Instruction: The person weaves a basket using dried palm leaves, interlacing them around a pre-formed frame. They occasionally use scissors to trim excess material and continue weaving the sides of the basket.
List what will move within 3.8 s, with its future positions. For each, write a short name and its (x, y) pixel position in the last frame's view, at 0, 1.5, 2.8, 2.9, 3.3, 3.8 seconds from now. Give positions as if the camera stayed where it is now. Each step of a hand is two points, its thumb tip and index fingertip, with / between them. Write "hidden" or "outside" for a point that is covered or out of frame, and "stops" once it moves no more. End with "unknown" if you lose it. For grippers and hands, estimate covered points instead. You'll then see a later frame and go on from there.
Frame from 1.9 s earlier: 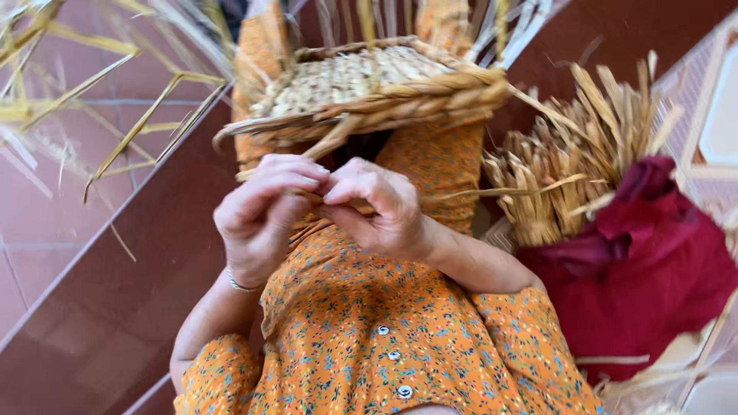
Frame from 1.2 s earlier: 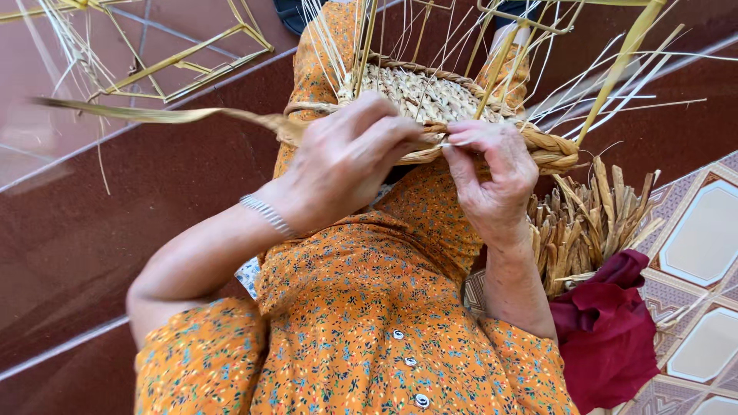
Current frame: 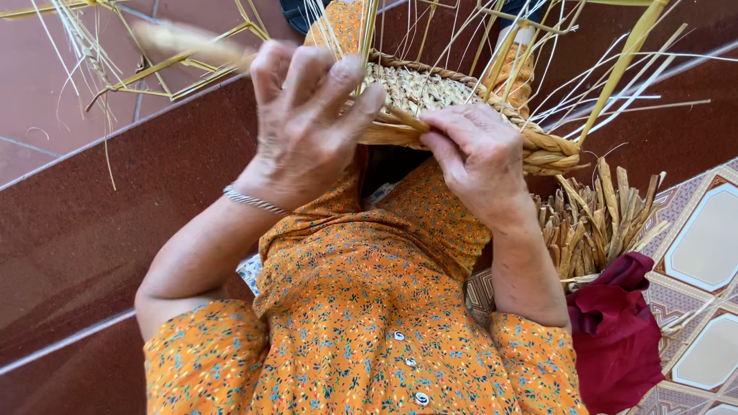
dried palm leaf strip: (236, 55) (236, 85) (388, 74) (384, 79) (299, 86) (370, 43)
left hand: (363, 117)/(374, 98) (346, 116)/(334, 102) (373, 138)/(373, 105) (363, 130)/(370, 103) (395, 148)/(401, 130) (403, 70)/(400, 63)
right hand: (430, 133)/(430, 112) (415, 104)/(436, 100) (427, 119)/(419, 109) (423, 122)/(416, 108) (418, 109)/(422, 104) (425, 110)/(421, 95)

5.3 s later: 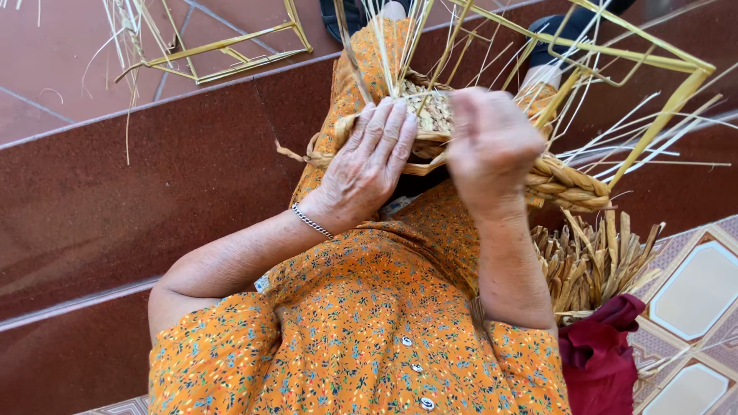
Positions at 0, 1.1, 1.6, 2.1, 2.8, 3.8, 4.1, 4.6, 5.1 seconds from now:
woven basket on a yellow frame: (455, 110) (478, 118) (488, 118) (494, 112) (479, 122) (479, 122) (479, 122) (484, 110) (486, 110)
dried palm leaf strip: hidden hidden hidden hidden (595, 227) (507, 249) (363, 201) (139, 53) (295, 82)
left hand: (396, 157)/(409, 114) (388, 168)/(381, 143) (367, 96)/(380, 90) (428, 88)/(444, 53) (356, 61)/(352, 64) (382, 194)/(382, 167) (337, 172)/(342, 155) (236, 67)/(236, 40) (419, 107)/(420, 102)
right hand: (454, 94)/(460, 94) (438, 113)/(527, 78) (434, 122)/(445, 108) (419, 116)/(430, 107) (622, 224)/(615, 218) (504, 255)/(509, 250) (373, 221)/(379, 203) (444, 113)/(447, 99) (446, 117)/(457, 88)

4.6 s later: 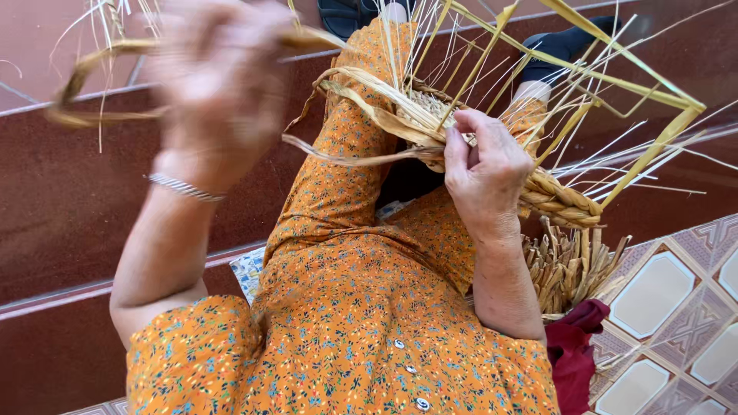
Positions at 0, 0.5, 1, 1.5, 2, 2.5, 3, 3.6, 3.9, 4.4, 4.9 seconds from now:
woven basket on a yellow frame: (490, 127) (490, 125) (490, 128) (490, 131) (501, 124) (467, 64) (441, 72) (429, 108) (428, 102) (434, 105) (414, 104)
dried palm leaf strip: (150, 47) (304, 84) (330, 72) (339, 52) (390, 61) (507, 79) hidden hidden hidden hidden hidden
left hand: (254, 69)/(258, 42) (428, 119)/(428, 113) (409, 190)/(402, 125) (399, 140)/(382, 129) (335, 87)/(327, 67) (317, 91)/(310, 72) outside (333, 53)/(309, 23) (314, 60)/(327, 47) (325, 66)/(320, 71) (350, 96)/(360, 75)
right hand: (455, 129)/(460, 116) (455, 131)/(468, 105) (446, 135)/(466, 114) (437, 139)/(453, 122) (447, 111)/(470, 107) (619, 89)/(674, 96) (578, 128)/(592, 119) (532, 161)/(534, 147) (540, 161)/(538, 145) (541, 162)/(540, 151) (535, 159)/(534, 151)

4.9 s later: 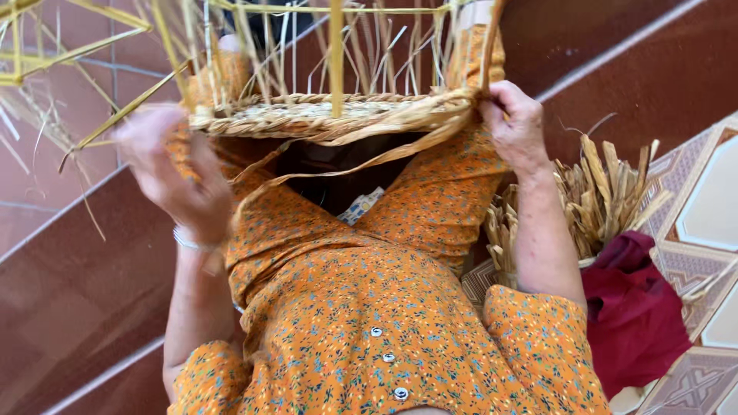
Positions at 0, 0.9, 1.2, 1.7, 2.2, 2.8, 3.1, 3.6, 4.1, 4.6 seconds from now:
left hand: (212, 135)/(198, 115) (450, 101)/(457, 47) (438, 86)/(439, 84) (420, 142)/(426, 100) (426, 150)/(427, 108) (381, 157)/(378, 147) (357, 99)/(346, 87) (443, 86)/(435, 68) (411, 153)/(417, 117) (386, 119)/(383, 110)
right hand: (484, 100)/(479, 93) (468, 105)/(466, 95) (467, 101)/(464, 91) (461, 118)/(462, 112) (455, 89)/(470, 79) (450, 97)/(446, 89) (450, 122)/(446, 104) (459, 111)/(454, 101) (444, 111)/(441, 103) (437, 108)/(444, 104)

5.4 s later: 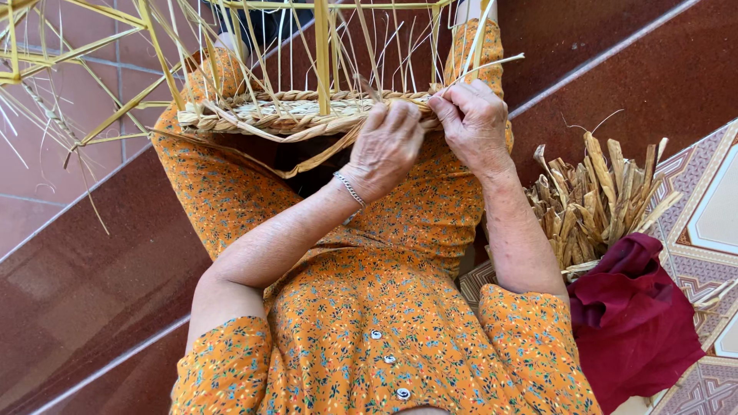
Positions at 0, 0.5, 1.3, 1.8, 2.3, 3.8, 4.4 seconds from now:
left hand: (412, 138)/(413, 122) (395, 158)/(374, 135) (351, 151)/(346, 136) (394, 145)/(395, 129) (403, 148)/(410, 130) (379, 161)/(367, 162) (259, 145)/(247, 130)
right hand: (431, 99)/(439, 99) (426, 102)/(438, 104) (435, 85)/(455, 69) (429, 127)/(423, 107) (428, 109)/(426, 94) (418, 100)/(424, 104) (412, 87)/(427, 68)

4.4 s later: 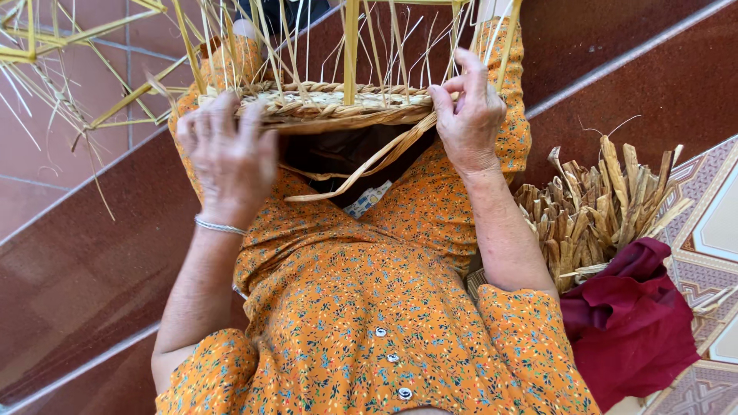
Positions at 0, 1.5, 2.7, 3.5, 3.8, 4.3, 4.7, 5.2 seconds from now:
left hand: (278, 136)/(267, 119) (393, 164)/(410, 136) (392, 144)/(396, 113) (384, 96)/(386, 66) (350, 82)/(357, 89) (349, 124)/(346, 90) (343, 143)/(340, 139) (180, 113)/(176, 111)
right hand: (435, 83)/(452, 64) (414, 99)/(414, 90) (409, 82)/(403, 79) (407, 101)/(405, 98) (399, 97)/(397, 92) (391, 113)/(387, 106) (391, 90)/(400, 107) (397, 97)/(405, 93)

